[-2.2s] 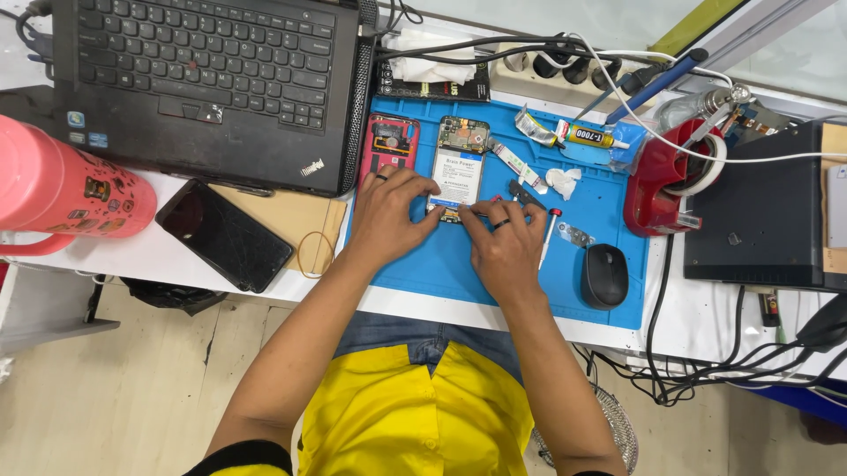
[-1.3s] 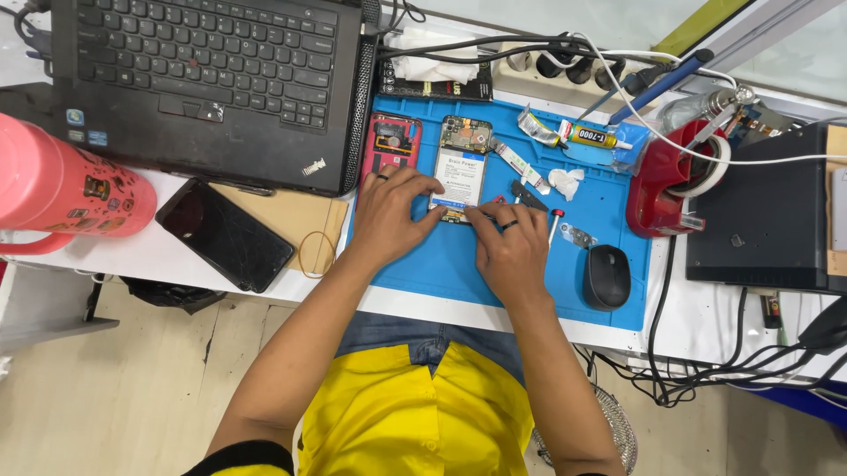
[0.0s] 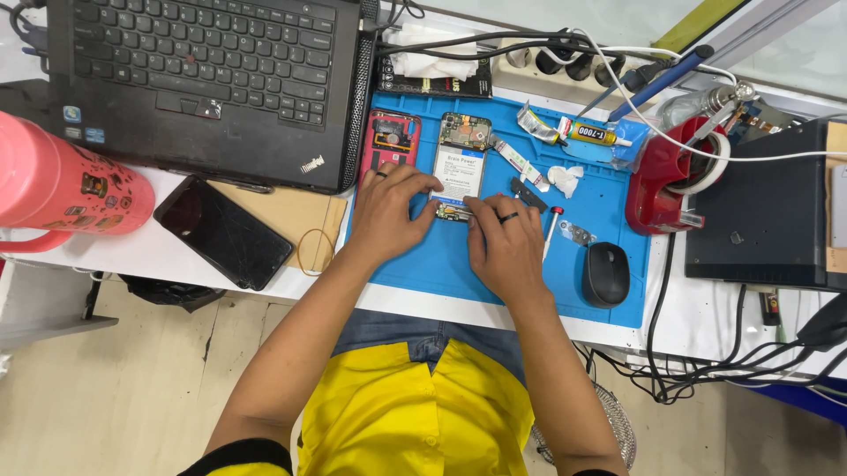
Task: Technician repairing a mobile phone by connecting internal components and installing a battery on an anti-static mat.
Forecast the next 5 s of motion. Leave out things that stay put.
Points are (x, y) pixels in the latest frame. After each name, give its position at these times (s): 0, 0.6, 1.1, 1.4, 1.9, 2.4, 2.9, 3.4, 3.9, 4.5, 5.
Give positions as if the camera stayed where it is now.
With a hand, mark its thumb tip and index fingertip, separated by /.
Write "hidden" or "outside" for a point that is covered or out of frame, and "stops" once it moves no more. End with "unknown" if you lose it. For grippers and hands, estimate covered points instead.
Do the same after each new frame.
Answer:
left hand: (435, 205)/(440, 192) (432, 204)/(439, 191) (428, 201)/(437, 189) (432, 208)/(431, 209) (437, 211)/(436, 210) (436, 211)/(437, 211) (439, 217)/(440, 217) (437, 217)/(439, 215) stops

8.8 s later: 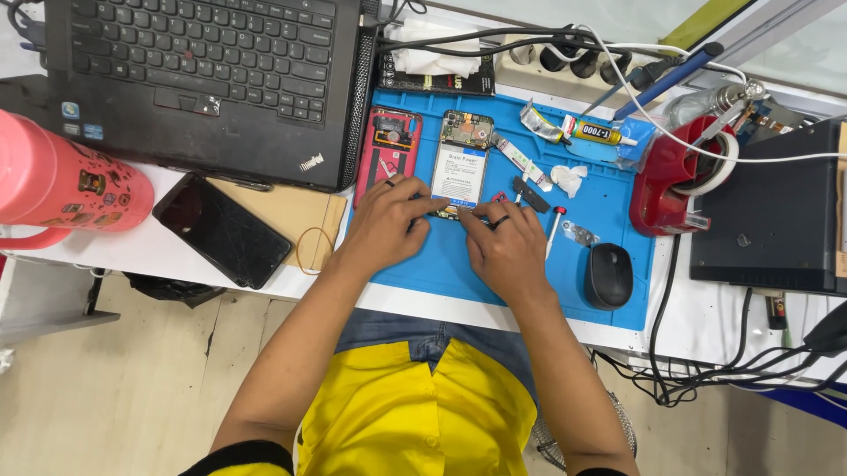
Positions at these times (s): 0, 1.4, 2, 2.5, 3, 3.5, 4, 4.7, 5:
thin metal tool: (517, 201) (517, 201) (517, 201) (517, 201) (517, 201) (489, 208) stops
left hand: (420, 215)/(442, 206) (419, 216)/(442, 207) (420, 217)/(446, 203) (417, 213)/(439, 205) (416, 213)/(440, 206) (429, 217)/(445, 210) (427, 216)/(447, 207) (436, 224)/(456, 214) (435, 225)/(456, 214)
right hand: (475, 225)/(461, 220) (474, 224)/(460, 218) (485, 216)/(473, 210) (474, 222)/(457, 216) (474, 226)/(457, 217) (502, 213)/(486, 206) (509, 221)/(492, 212) stops

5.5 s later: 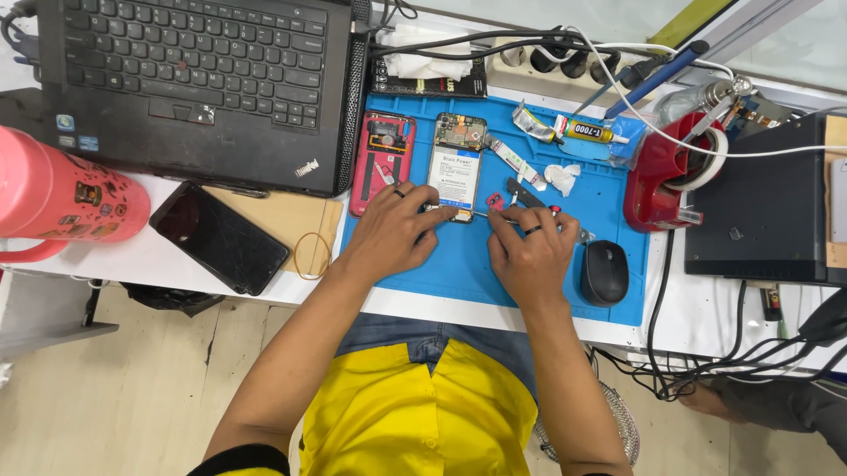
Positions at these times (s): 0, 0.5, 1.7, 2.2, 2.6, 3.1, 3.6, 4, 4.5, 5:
thin metal tool: (488, 217) (483, 214) (483, 214) (481, 213) (484, 212) (485, 213) (490, 214) (487, 214) (484, 214) (511, 212)

